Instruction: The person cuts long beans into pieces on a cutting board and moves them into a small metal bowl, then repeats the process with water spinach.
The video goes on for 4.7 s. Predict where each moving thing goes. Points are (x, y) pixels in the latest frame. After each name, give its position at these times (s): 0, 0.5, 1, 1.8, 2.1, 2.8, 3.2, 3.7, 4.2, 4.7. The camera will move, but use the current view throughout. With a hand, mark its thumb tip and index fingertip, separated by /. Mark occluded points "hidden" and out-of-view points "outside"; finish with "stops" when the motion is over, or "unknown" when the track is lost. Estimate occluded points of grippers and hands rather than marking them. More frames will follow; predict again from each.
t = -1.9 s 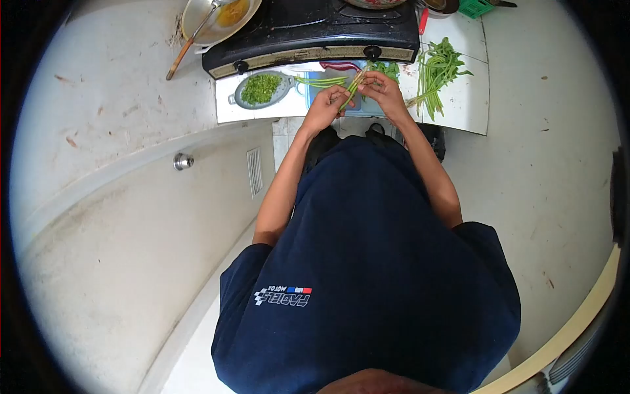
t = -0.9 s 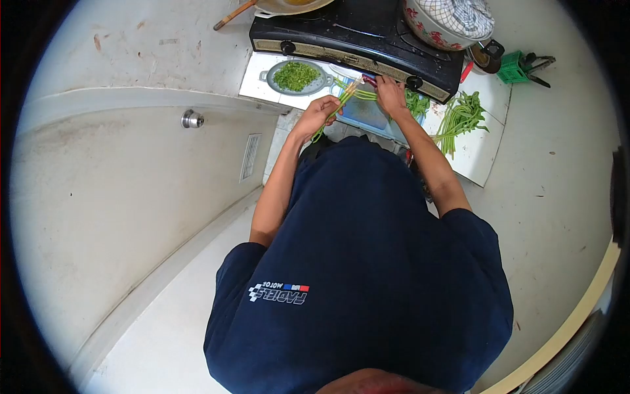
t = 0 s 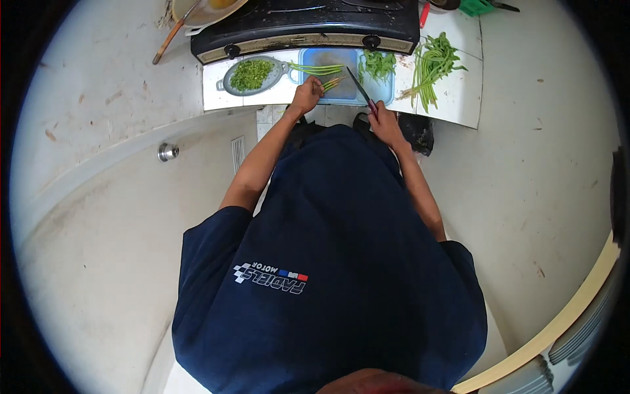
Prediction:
knife with dark red handle: (364, 94) (344, 103) stops
right hand: (368, 113)/(375, 109) (349, 118)/(356, 113) (347, 118)/(357, 115) (345, 116)/(355, 116) (341, 112)/(352, 111) (346, 117)/(355, 116) (344, 115)/(351, 115) (341, 113)/(349, 114) (344, 110)/(351, 110) (346, 118)/(355, 113)

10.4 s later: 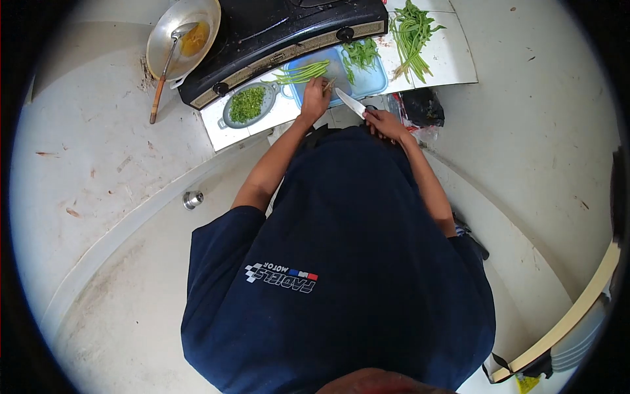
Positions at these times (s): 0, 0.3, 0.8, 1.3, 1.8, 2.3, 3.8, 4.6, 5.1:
knife with dark red handle: (357, 107) (357, 106) (365, 117) (370, 159) (378, 167) (408, 143) (368, 143) (323, 95) (322, 96)
water spinach root ends: (328, 86) (333, 88) (342, 97) (381, 129) (392, 141) (428, 122) hidden hidden hidden
left hand: (329, 90)/(328, 82) (334, 91)/(330, 84) (343, 102)/(343, 97) (372, 129)/(378, 126) (389, 141)/(392, 138) (427, 122)/(428, 119) (359, 124)/(359, 124) (293, 99)/(293, 104) (294, 108)/(293, 107)
right hand: (363, 114)/(369, 125) (362, 108)/(368, 119) (370, 121)/(378, 132) (374, 162)/(369, 173) (386, 167)/(380, 177) (418, 143)/(409, 150) (374, 144)/(372, 151) (353, 89)/(353, 82) (355, 86)/(354, 81)

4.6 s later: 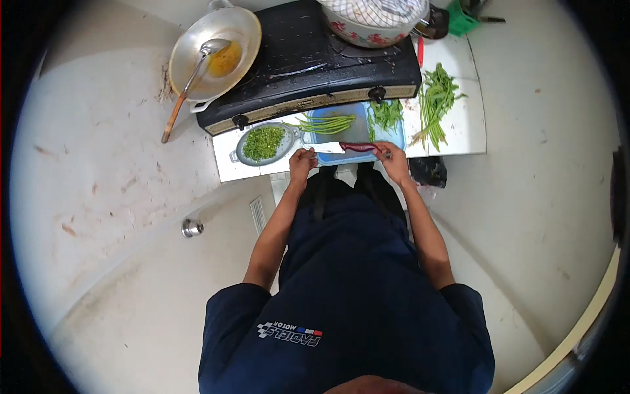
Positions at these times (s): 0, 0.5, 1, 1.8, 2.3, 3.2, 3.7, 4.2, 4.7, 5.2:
bunch of water spinach stems: (328, 126) (328, 126) (328, 126) (328, 126) (320, 131) (322, 130) (320, 128) (314, 117) (308, 116) (309, 119)
left hand: (312, 149)/(312, 154) (312, 158)/(310, 156) (306, 162)/(306, 159) (293, 152)/(297, 151) (290, 151)/(295, 148) (292, 154)/(295, 151) (308, 144)/(311, 136) (317, 144)/(322, 135) (319, 123)/(320, 115) (295, 118)/(298, 111)
right hand: (374, 151)/(375, 144) (377, 148)/(376, 143) (356, 125)/(354, 121) (332, 128)/(329, 121) (331, 132)/(329, 126) (333, 129)/(329, 123) (335, 130)/(333, 126) (332, 126)/(331, 122) (331, 127)/(329, 122) (339, 127)/(332, 121)

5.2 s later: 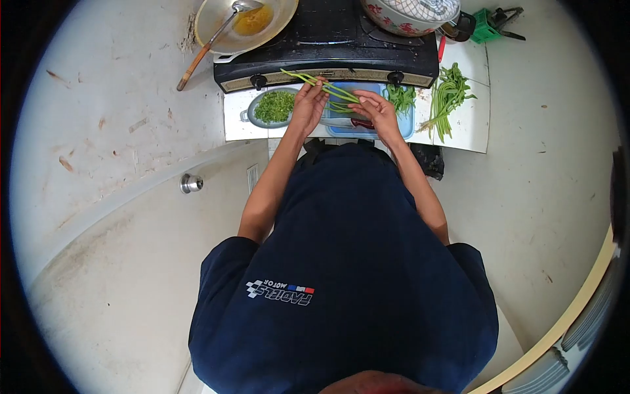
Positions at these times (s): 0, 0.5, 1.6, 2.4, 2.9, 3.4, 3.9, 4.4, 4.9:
bunch of water spinach stems: (329, 89) (335, 90) (342, 94) (349, 98) (344, 123) (342, 129) (351, 117) (305, 114) (294, 122)
bunch of water spinach stems: (342, 107) (342, 107) (342, 107) (342, 107) (342, 107) (342, 107) (342, 107) (340, 107) (341, 92)
left hand: (319, 84)/(322, 79) (325, 84)/(332, 78) (325, 89)/(328, 81) (333, 93)/(338, 85) (329, 127)/(330, 120) (326, 128)/(326, 125) (349, 118)/(347, 116) (300, 117)/(303, 120) (290, 124)/(294, 129)
right hand: (361, 99)/(354, 93) (370, 101)/(363, 98) (381, 105)/(375, 99) (388, 101)/(387, 98) (381, 115)/(376, 112) (376, 128)/(373, 126) (364, 117)/(361, 114) (354, 113)/(350, 103) (355, 99)/(350, 92)

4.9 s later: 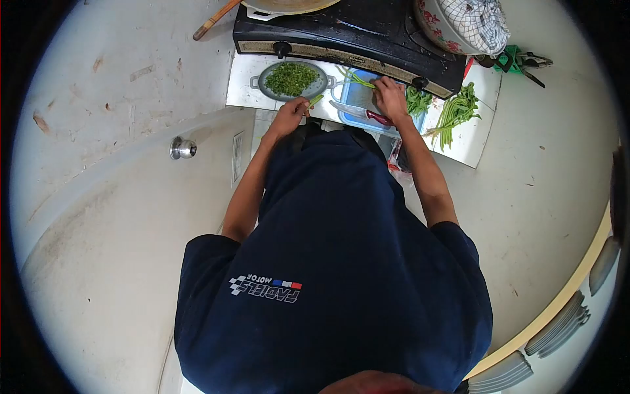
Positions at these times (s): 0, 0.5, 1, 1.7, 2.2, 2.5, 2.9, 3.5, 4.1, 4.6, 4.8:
knife with dark red handle: (364, 112) (365, 113) (369, 115) (420, 120) (417, 123) (411, 119) (402, 106) (395, 118) (380, 126) (372, 127) (371, 126)
bunch of water spinach stems: (312, 101) (321, 99) (338, 96) (401, 126) (400, 142) (389, 139) (383, 119) (373, 116) stops
left hand: (308, 103)/(310, 108) (313, 102)/(317, 100) (331, 99)/(332, 99) (394, 126)/(394, 127) (399, 144)/(398, 143) (382, 141)/(381, 139) (374, 120)/(372, 117) (365, 115)/(365, 111) stops
right hand: (377, 92)/(373, 84) (376, 116)/(383, 105) (382, 125)/(386, 116) (411, 131)/(408, 124) (412, 141)/(407, 138) (409, 137)/(404, 137) (400, 120)/(399, 120) (395, 134)/(398, 133) (383, 144)/(389, 143) (374, 146)/(381, 148) (373, 146)/(380, 148)

